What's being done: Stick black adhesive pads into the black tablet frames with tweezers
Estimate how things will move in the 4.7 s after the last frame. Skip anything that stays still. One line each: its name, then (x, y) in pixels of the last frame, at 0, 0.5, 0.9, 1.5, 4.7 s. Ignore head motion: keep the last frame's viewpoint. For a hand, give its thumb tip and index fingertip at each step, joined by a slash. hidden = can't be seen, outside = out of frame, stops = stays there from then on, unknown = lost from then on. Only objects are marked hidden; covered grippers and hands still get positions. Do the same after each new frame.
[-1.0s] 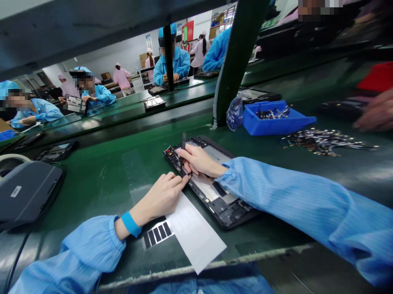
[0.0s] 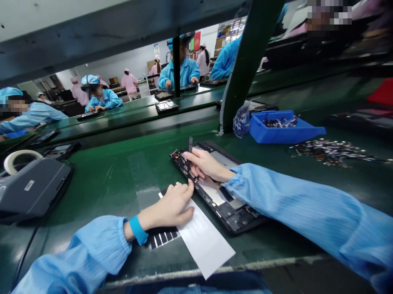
black tablet frame: (218, 188) (218, 188) (216, 179) (158, 136) (104, 137)
black tweezers: (190, 154) (213, 199) hidden hidden hidden
left hand: (193, 208)/(199, 183) (198, 214)/(203, 190) (199, 216)/(206, 193) (198, 219)/(205, 203) unknown
right hand: (182, 154)/(189, 160) (211, 201)/(209, 206) (233, 196)/(245, 177) (174, 141)/(176, 133) unknown

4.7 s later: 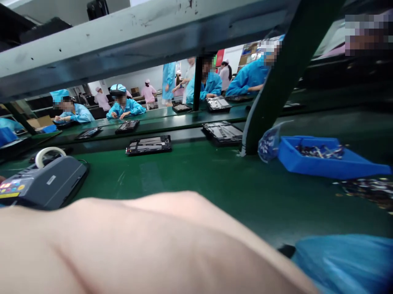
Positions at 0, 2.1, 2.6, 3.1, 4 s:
black tablet frame: (222, 132) (222, 132) (222, 132) (192, 131) hidden

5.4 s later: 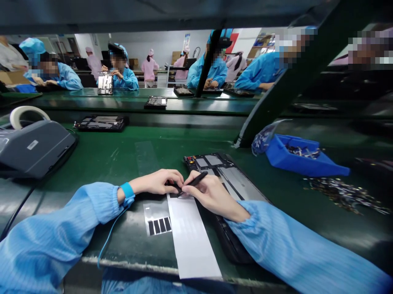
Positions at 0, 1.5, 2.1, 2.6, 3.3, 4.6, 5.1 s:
black tweezers: (194, 181) (238, 185) (177, 197) (180, 198) (230, 165) (203, 163) (204, 163)
black adhesive pad: hidden hidden (173, 224) (173, 224) (207, 197) (205, 190) hidden
left hand: (179, 192)/(183, 193) (195, 202)/(200, 199) (156, 204)/(153, 190) (163, 215)/(158, 188) (165, 209)/(158, 189) (191, 200)/(202, 195) (193, 207)/(202, 201)
right hand: (181, 185)/(184, 191) (221, 179)/(224, 192) (164, 205)/(171, 207) (168, 203)/(175, 208) (216, 166)/(217, 171) (195, 162)/(200, 170) (199, 160)/(200, 166)

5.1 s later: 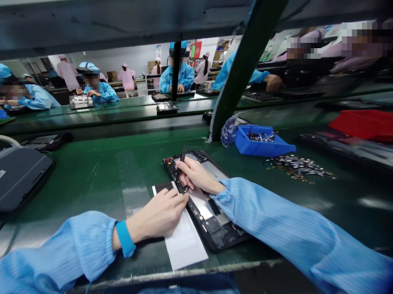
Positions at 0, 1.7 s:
black tablet frame: (208, 198) (180, 155)
right hand: (176, 162)/(179, 167) (196, 172)/(198, 161)

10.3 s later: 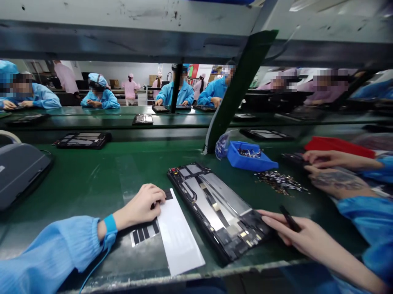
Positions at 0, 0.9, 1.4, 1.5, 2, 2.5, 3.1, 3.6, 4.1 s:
black tablet frame: (215, 209) (205, 202) stops
black tweezers: (290, 220) (173, 189) (174, 196) (194, 183) (211, 189) (210, 197) (207, 185) (166, 204) (167, 203)
thin black adhesive strip: hidden (159, 200) (165, 215) (177, 200) (195, 202) hidden hidden hidden hidden
left hand: (157, 204)/(165, 206) (163, 196)/(167, 199) (164, 197)/(168, 198) (163, 196)/(168, 198) (184, 203)/(192, 195) (186, 204)/(194, 202) (170, 201)/(171, 205) (155, 221)/(148, 207) (155, 221)/(149, 207)
right hand: (263, 212)/(259, 213) (164, 196)/(165, 196) (166, 196)/(172, 200) (178, 190)/(185, 195) (197, 187)/(204, 199) (194, 195)/(200, 203) (185, 189)/(188, 193) (157, 209)/(161, 216) (158, 207)/(162, 213)

